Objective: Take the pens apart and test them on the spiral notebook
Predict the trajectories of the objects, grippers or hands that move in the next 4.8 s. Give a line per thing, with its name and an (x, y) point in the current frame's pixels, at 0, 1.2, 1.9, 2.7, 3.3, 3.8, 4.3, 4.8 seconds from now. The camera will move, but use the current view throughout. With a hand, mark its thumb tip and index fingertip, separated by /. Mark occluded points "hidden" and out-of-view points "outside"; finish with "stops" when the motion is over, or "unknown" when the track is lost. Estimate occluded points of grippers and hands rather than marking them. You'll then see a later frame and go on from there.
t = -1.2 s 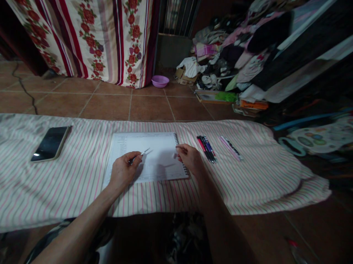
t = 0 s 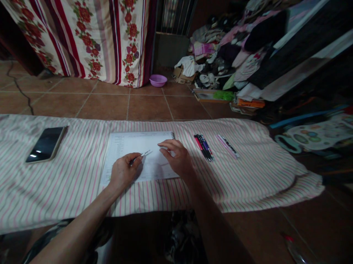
right hand: (161, 149)/(157, 146) (154, 154)/(151, 153) (160, 143)/(159, 142) (153, 145)/(153, 147) (152, 146)/(152, 148) stops

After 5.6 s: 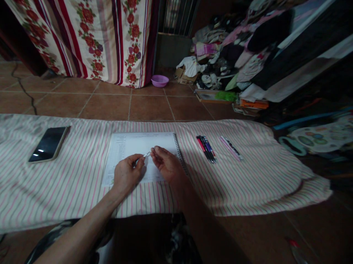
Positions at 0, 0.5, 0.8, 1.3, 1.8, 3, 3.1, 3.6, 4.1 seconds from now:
right hand: (155, 147)/(156, 148) (153, 148)/(155, 149) (152, 149)/(153, 149) (151, 149)/(153, 150) (150, 151)/(152, 150) (148, 151)/(149, 152) (148, 151)/(149, 151) stops

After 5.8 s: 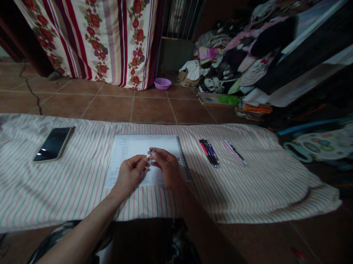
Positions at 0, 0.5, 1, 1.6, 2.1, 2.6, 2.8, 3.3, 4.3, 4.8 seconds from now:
pale blue pen grip tip: hidden hidden hidden hidden hidden (177, 157) (176, 156) (170, 150) (160, 151) (159, 152)
right hand: (153, 153)/(150, 150) (152, 154)/(150, 154) (152, 154)/(151, 152) (152, 154)/(150, 153) (167, 149)/(166, 146) (178, 157)/(176, 154) (175, 159)/(174, 156) (168, 153)/(167, 151) (161, 151)/(160, 148) (160, 152)/(159, 148)

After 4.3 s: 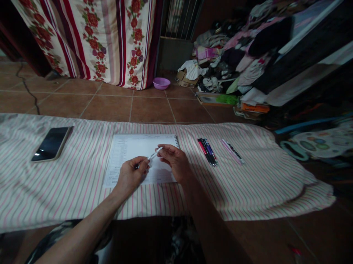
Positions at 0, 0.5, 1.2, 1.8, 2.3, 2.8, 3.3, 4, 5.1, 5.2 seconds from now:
pale green and white pen: (145, 161) (144, 161) (144, 162) (144, 161) (144, 162) (143, 162) (143, 162) (143, 162) (134, 166) (134, 167)
pale blue pen grip tip: (159, 150) (158, 151) (158, 151) (157, 152) (155, 153) (154, 154) (154, 154) (153, 156) (151, 159) (151, 159)
right hand: (160, 150)/(159, 146) (159, 151)/(157, 147) (159, 151)/(157, 147) (158, 151)/(157, 148) (155, 153)/(154, 150) (154, 155)/(153, 151) (153, 156)/(152, 152) (153, 158)/(152, 156) (152, 158)/(154, 166) (152, 157)/(155, 166)

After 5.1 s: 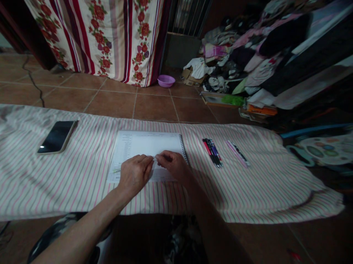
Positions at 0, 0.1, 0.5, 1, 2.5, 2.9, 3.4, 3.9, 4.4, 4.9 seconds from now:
pale green and white pen: (138, 164) (138, 164) (140, 164) (144, 165) (146, 161) (146, 161) (145, 161) (145, 159) (144, 161) (142, 157)
left hand: (152, 162)/(153, 162) (152, 162)/(153, 162) (153, 163)/(157, 162) (155, 165)/(159, 163) (149, 163)/(155, 160) (148, 163)/(153, 160) (146, 162)/(152, 160) (147, 162)/(151, 152) (144, 161)/(149, 147) (146, 162)/(147, 152)
right hand: (157, 156)/(158, 164) (157, 155)/(159, 164) (156, 157)/(160, 168) (154, 156)/(159, 168) (155, 159)/(154, 159) (155, 155)/(156, 164) (154, 160)/(152, 158) (154, 158)/(150, 156) (152, 162)/(147, 157) (151, 157)/(148, 155)

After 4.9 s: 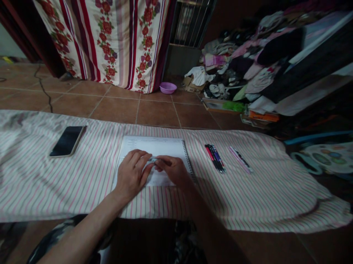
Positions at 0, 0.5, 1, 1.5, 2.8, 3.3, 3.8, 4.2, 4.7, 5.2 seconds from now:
pale green and white pen: (147, 161) (128, 183) outside hidden hidden hidden hidden hidden hidden hidden
pale blue pen grip tip: (154, 159) (149, 182) outside hidden hidden hidden hidden hidden hidden hidden
left hand: (151, 165)/(152, 157) (138, 186)/(137, 180) outside unknown
right hand: (155, 161)/(152, 160) (155, 187)/(151, 180) unknown

